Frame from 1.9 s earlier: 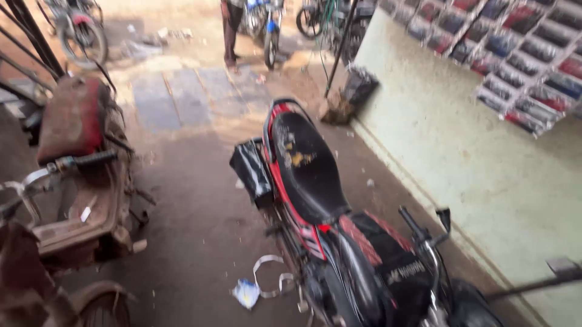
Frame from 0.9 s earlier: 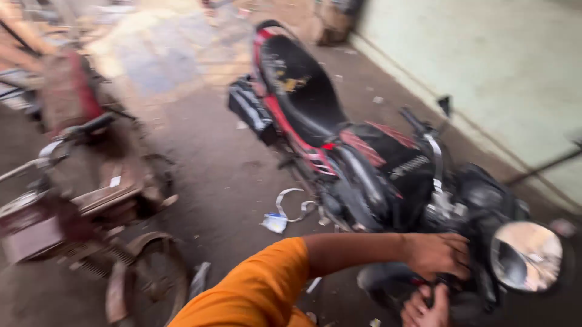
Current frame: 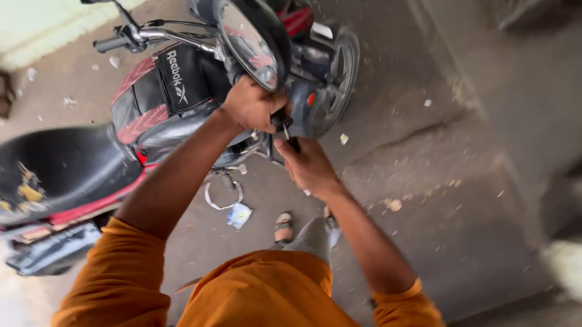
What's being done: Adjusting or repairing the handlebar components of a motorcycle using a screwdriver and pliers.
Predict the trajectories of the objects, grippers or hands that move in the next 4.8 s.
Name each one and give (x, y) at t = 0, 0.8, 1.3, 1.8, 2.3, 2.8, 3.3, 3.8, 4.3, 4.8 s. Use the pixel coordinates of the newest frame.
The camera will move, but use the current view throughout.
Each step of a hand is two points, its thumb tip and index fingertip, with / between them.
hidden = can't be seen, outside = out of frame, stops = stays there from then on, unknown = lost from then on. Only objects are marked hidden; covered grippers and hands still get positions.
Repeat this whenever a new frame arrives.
black-handled screwdriver: (292, 142) (338, 141) (330, 130) (330, 133) (349, 161) (348, 143) (333, 147) (332, 143) (343, 145) (345, 153)
motorcycle handlebar with mirrors: (223, 53) (266, 59) (272, 61) (272, 57) (282, 71) (292, 66) (294, 81) stops
left hand: (279, 115)/(278, 103) (313, 87)/(297, 89) (313, 86)/(296, 86) (313, 88)/(298, 86) (313, 90)/(299, 95) (314, 98)/(301, 102) (356, 169)/(367, 140) (362, 145)/(357, 148) (376, 132)/(366, 142) (361, 126)/(359, 146)
right hand: (280, 135)/(292, 156) (333, 143)/(338, 136) (323, 139)/(339, 120) (321, 140)/(333, 133) (342, 168)/(358, 156) (345, 149)/(352, 143) (389, 159)/(392, 106) (421, 170)/(404, 99) (450, 172)/(409, 89) (493, 185)/(451, 98)

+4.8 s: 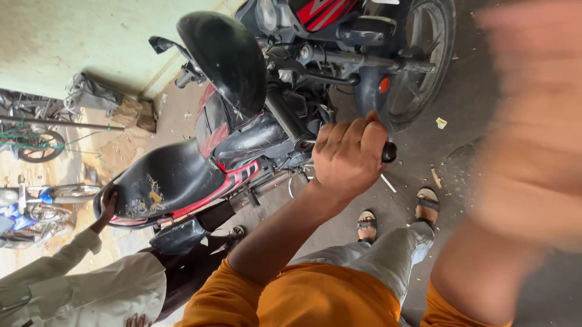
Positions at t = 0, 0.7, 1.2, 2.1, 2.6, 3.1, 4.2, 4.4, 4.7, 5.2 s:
black-handled screwdriver: (355, 149) (335, 164) (371, 239) (349, 163) (334, 139) (323, 139) (391, 143) (393, 153) (411, 145) (462, 148)
motorcycle handlebar with mirrors: (246, 84) (246, 84) (246, 84) (241, 68) (239, 65) (248, 74) (239, 96) (247, 110) (256, 102) (266, 93)
left hand: (372, 113)/(372, 139) (354, 133)/(351, 152) (404, 271)/(398, 271) (313, 157)/(294, 108) (312, 138)/(291, 108) (307, 137)/(289, 110) (347, 153)/(338, 121) (352, 165)/(347, 136) (356, 164)/(352, 130) (362, 167)/(362, 124)
right hand: (535, 190)/(462, 49) (414, 119)/(448, 64) (412, 254)/(374, 234) (338, 172)/(339, 151) (341, 128)/(365, 136) (333, 133)/(341, 137) (373, 140)/(414, 143) (377, 159)/(421, 158) (392, 156)/(442, 149) (455, 157)/(485, 142)

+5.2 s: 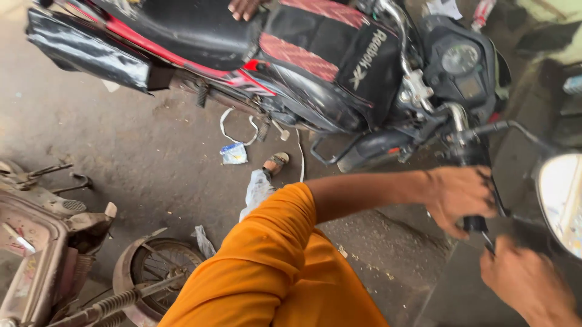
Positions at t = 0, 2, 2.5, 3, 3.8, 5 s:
black-handled screwdriver: (493, 249) (471, 266) (456, 240) (466, 220) (488, 237) (502, 291)
motorcycle handlebar with mirrors: (417, 93) (436, 88) (466, 106) (480, 113) (472, 107) (522, 129)
left hand: (459, 234)/(483, 210) (488, 243)/(515, 213) (450, 216)/(468, 182) (449, 212)/(466, 182) (449, 213)/(464, 181) (450, 211)/(472, 179)
right hand: (489, 252)/(508, 256) (467, 264)/(465, 259) (453, 238)/(455, 228) (459, 214)/(471, 224) (478, 240)/(495, 234) (491, 282)/(485, 289)

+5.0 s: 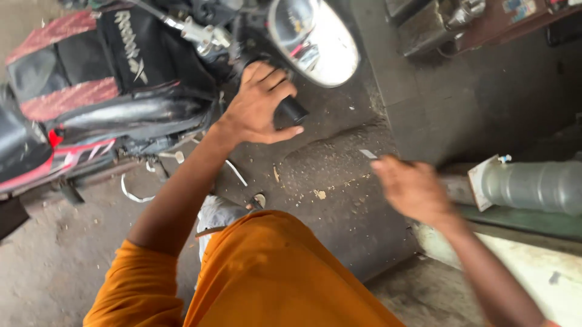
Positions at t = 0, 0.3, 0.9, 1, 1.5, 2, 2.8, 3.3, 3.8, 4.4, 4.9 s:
black-handled screwdriver: (387, 163) (312, 160) (331, 135) (327, 138) (324, 133) (344, 196) (317, 199) (321, 211) (333, 179) (345, 176) (325, 185)
motorcycle handlebar with mirrors: (207, 36) (285, 52) (238, 55) (238, 56) (234, 53) (257, 70) (425, 51) (425, 51) (425, 51) (348, 95) (335, 92)
left hand: (297, 130)/(290, 92) (294, 147)/(288, 119) (312, 143)/(305, 101) (311, 145)/(304, 102) (309, 143)/(300, 105) (306, 146)/(300, 107) (327, 191)/(325, 182) (335, 198)/(334, 190) (371, 165)/(357, 109) (329, 164)/(310, 114) (320, 164)/(307, 111)
right hand: (371, 163)/(378, 171) (315, 170)/(313, 164) (324, 135)/(330, 135) (321, 132)/(330, 133) (313, 129)/(327, 132) (340, 176)/(338, 192) (317, 215)/(322, 197) (335, 215)/(317, 203) (341, 188)/(326, 171) (350, 167)/(331, 184) (336, 171)/(319, 179)

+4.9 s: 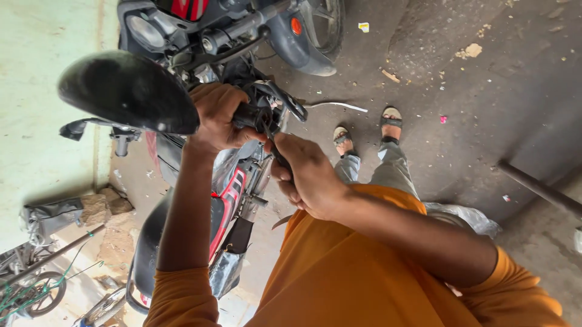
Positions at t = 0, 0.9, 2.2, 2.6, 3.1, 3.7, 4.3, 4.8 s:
black-handled screwdriver: (279, 156) (293, 119) (334, 144) (310, 116) (292, 114) (304, 96) (308, 95) (301, 111)
motorcycle handlebar with mirrors: (182, 114) (150, 108) (186, 112) (182, 110) (181, 115) (179, 119) (176, 122) (119, 117)
left hand: (269, 140)/(240, 102) (273, 134)/(247, 95) (266, 143)/(238, 111) (260, 147)/(232, 113) (264, 146)/(234, 115) (260, 147)/(236, 115) (255, 151)/(232, 116) (263, 149)/(234, 112)
right hand: (281, 137)/(271, 155) (294, 132)/(291, 117) (327, 149)/(333, 141) (288, 130)/(320, 122) (276, 126)/(304, 118) (297, 105)/(326, 106) (288, 121)/(302, 110) (285, 133)/(310, 116)

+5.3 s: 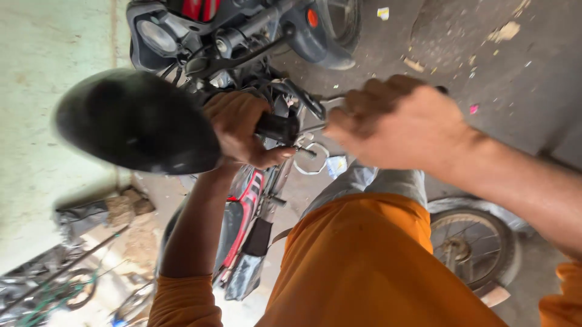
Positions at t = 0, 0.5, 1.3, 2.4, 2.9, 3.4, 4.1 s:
black-handled screwdriver: (364, 114) (349, 94) (345, 174) (301, 144) (302, 144) (427, 94) (336, 106)
motorcycle handlebar with mirrors: (200, 114) (206, 111) (170, 123) (158, 129) (159, 127) (162, 118) (179, 135)
left hand: (294, 152)/(264, 115) (294, 151)/(264, 114) (281, 136)/(251, 101) (282, 141)/(244, 108) (285, 141)/(246, 112) (276, 136)/(244, 109) (280, 143)/(245, 114)
right hand: (342, 119)/(358, 120) (325, 119)/(336, 102) (337, 165)/(345, 185) (284, 145)/(297, 149) (285, 146)/(298, 150) (414, 107)/(422, 102) (293, 130)/(310, 120)

